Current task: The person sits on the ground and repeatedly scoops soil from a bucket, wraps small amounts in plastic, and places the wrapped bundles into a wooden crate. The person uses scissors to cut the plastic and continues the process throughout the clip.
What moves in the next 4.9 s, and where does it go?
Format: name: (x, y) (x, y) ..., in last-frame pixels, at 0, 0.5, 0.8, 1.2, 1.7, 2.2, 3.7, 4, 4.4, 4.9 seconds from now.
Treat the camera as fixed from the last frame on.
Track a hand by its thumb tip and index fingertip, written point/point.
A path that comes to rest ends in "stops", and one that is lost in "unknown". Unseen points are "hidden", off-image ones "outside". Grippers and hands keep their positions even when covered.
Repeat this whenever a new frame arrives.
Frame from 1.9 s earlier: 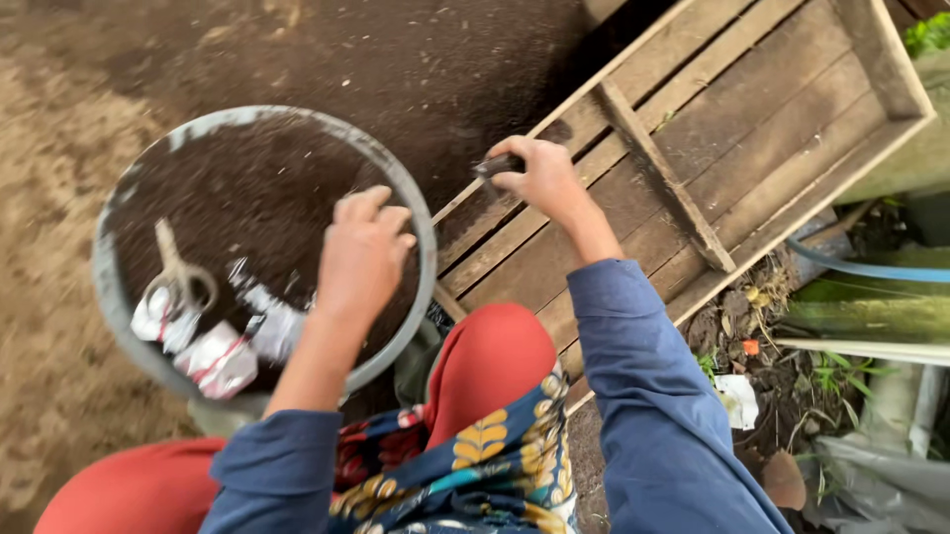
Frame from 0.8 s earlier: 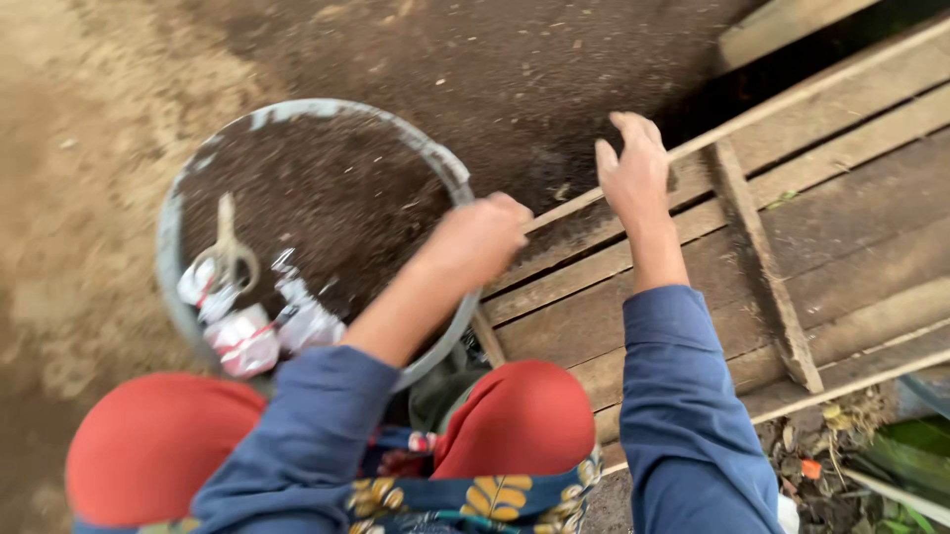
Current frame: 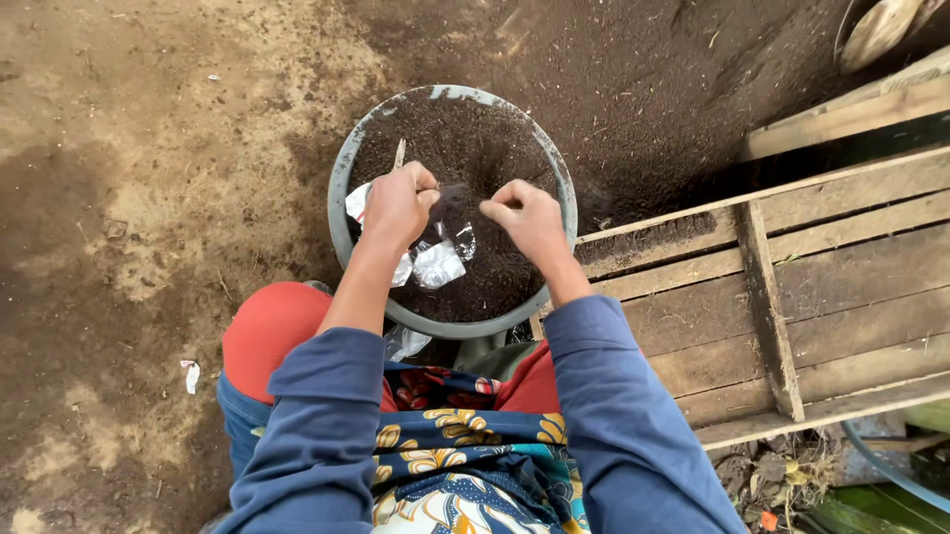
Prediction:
small clear plastic soil bag: (451, 205) (465, 208) (469, 202) (442, 209) (470, 221) (476, 214) (481, 203) (478, 203) (479, 190) (487, 218)
left hand: (434, 198)/(433, 192) (457, 188)/(458, 196) (459, 188)/(465, 188) (425, 193)/(435, 201) (467, 216)/(479, 211) (479, 228)/(482, 216) (491, 229)/(492, 209) (487, 223)/(488, 202) (499, 206)/(490, 200) (516, 240)/(493, 204)
right hand: (483, 208)/(492, 200) (469, 194)/(474, 181) (462, 213)/(475, 208) (470, 173)/(481, 149) (512, 147)/(498, 156) (499, 153)/(486, 168) (491, 212)/(483, 178) (480, 196)/(496, 195) (505, 211)/(504, 195) (518, 146)/(511, 176)

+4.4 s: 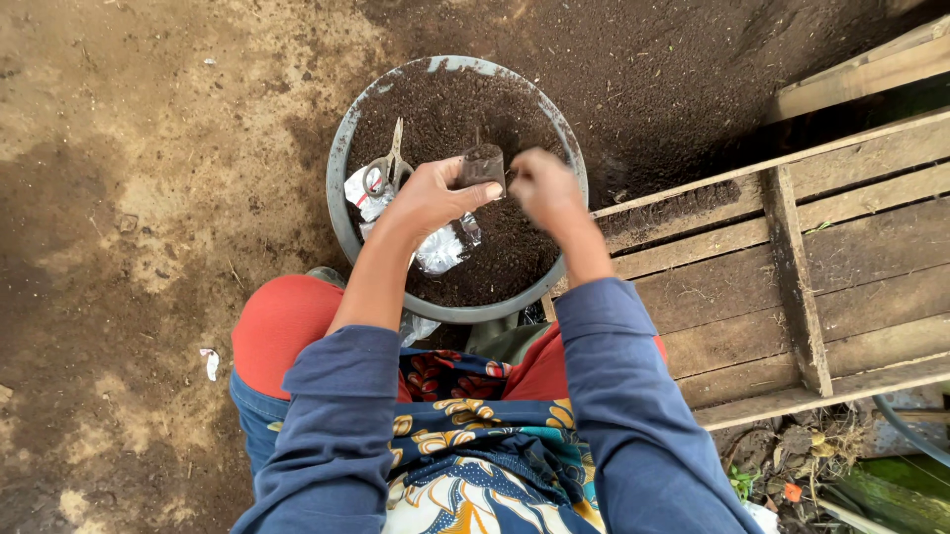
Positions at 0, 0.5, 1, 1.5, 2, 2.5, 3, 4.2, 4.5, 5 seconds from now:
small clear plastic soil bag: (482, 169) (493, 198) (535, 206) (766, 202) hidden hidden hidden hidden hidden hidden
small clear plastic soil bag: (469, 228) (469, 228) (469, 228) (469, 228) (469, 228) (469, 228) (475, 215) (440, 194) (446, 196) (480, 207)
left hand: (504, 185)/(495, 179) (524, 219)/(500, 182) (522, 222)/(510, 191) (684, 238)/(706, 222) (686, 252)/(697, 241) (451, 212)/(456, 195) (463, 198)/(464, 187) (435, 183)/(426, 197) (430, 185)/(439, 195) (477, 204)/(477, 202)
right hand: (513, 189)/(512, 171) (521, 120)/(515, 154) (534, 221)/(529, 190) (760, 209)/(774, 196) (733, 200)/(740, 206) (583, 146)/(584, 138) (469, 211)/(473, 202) (451, 200)/(448, 191) (440, 197)/(437, 163) (502, 114)/(490, 127)

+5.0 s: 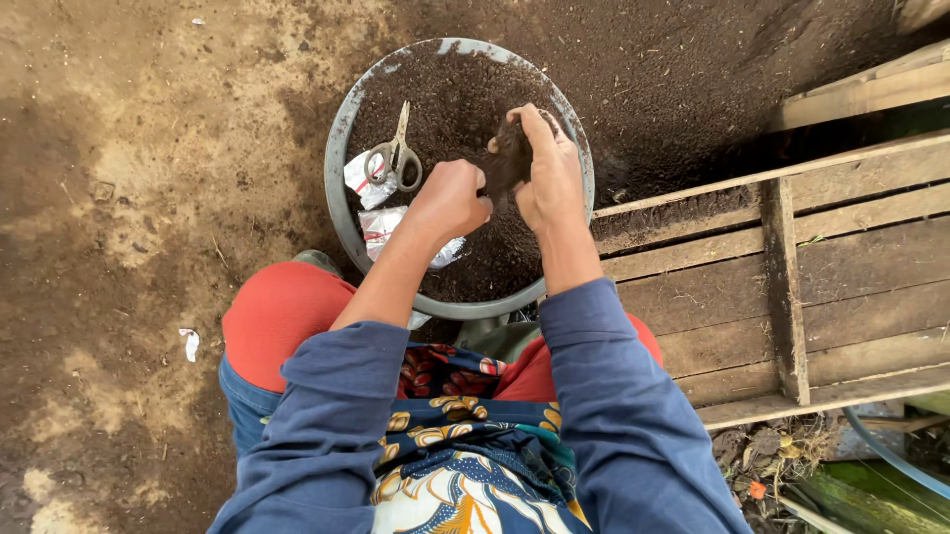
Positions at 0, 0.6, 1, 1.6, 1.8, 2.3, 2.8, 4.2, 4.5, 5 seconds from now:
small clear plastic soil bag: (488, 200) (499, 195) (491, 181) (497, 201) (511, 194) (642, 203) (760, 211) hidden hidden hidden
stack of empty plastic bags: (447, 249) (447, 249) (447, 249) (447, 249) (447, 249) (447, 249) (447, 249) (448, 248) (474, 207) (489, 219)
left hand: (486, 198)/(485, 195) (492, 196)/(505, 178) (499, 213)/(498, 194) (517, 225)/(507, 182) (526, 224)/(521, 186) (564, 199)/(570, 160) (695, 262)/(716, 245) (445, 250)/(435, 225) (466, 208)/(454, 190) (480, 166)/(485, 167)
right hand: (523, 107)/(509, 119) (516, 220)/(500, 206) (514, 199)/(484, 146) (571, 107)/(560, 140) (539, 132)/(519, 163) (637, 214)/(645, 190) (756, 216)/(767, 204) (473, 211)/(473, 177) (507, 200)/(499, 170) (504, 182)/(499, 205)

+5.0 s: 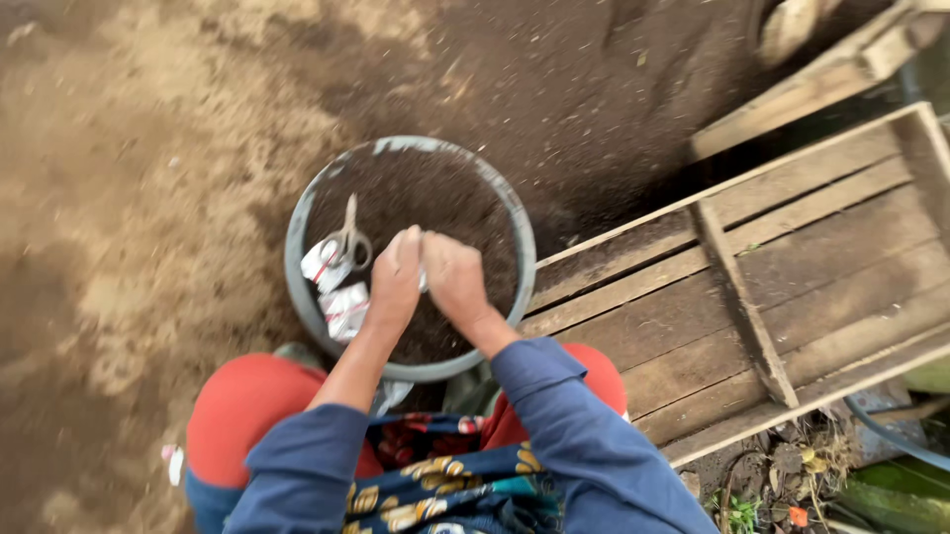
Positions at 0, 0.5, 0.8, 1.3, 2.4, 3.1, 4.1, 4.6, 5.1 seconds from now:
small clear plastic soil bag: hidden hidden hidden (432, 273) (407, 276) (441, 278) (429, 256) (446, 271) (548, 246)
stack of empty plastic bags: (422, 276) (396, 282) (404, 321) (399, 331) stops
left hand: (412, 233)/(420, 234) (388, 249)/(378, 256) (414, 281)/(408, 285) (423, 246)/(423, 253) (390, 265)/(389, 273) (437, 281)/(440, 274) (445, 277)/(435, 269) (460, 291)/(454, 269) (503, 263)/(503, 221)
right hand: (425, 241)/(428, 262) (404, 338)/(415, 247) (446, 265)/(440, 228) (425, 251)/(426, 243) (432, 263)/(427, 246) (452, 204)/(443, 212) (445, 288)/(448, 239) (446, 225)/(437, 242) (536, 262)/(543, 238)

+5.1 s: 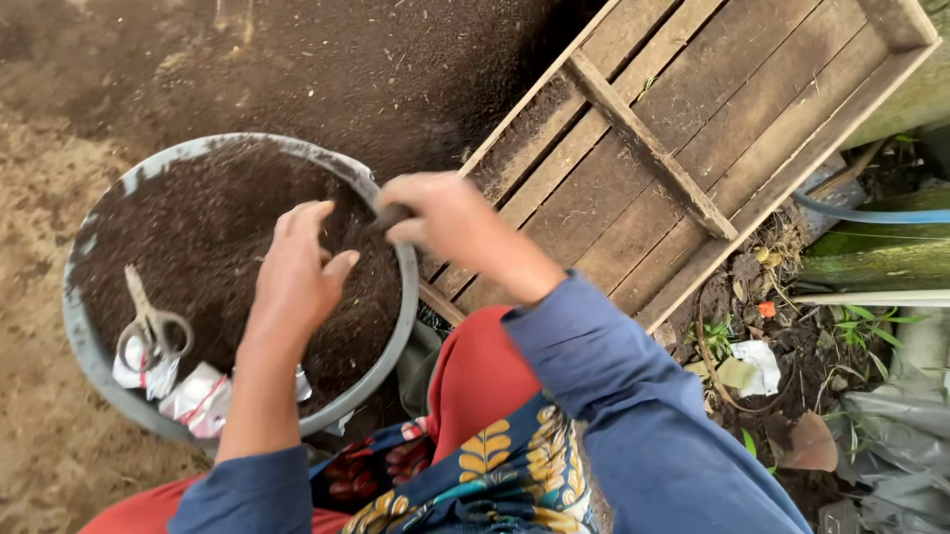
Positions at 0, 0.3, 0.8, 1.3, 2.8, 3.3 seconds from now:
small clear plastic soil bag: (390, 218) (592, 83) (575, 76) hidden hidden hidden
left hand: (351, 258)/(327, 207) (482, 201)/(481, 171) (504, 208)/(514, 176) (505, 198)/(512, 167) (248, 332)/(231, 306) (238, 331)/(223, 304)
right hand: (386, 242)/(379, 212) (596, 88)/(596, 72) (588, 87)/(581, 81) (565, 77)/(567, 79) (452, 260)/(450, 240) (476, 230)/(478, 212)

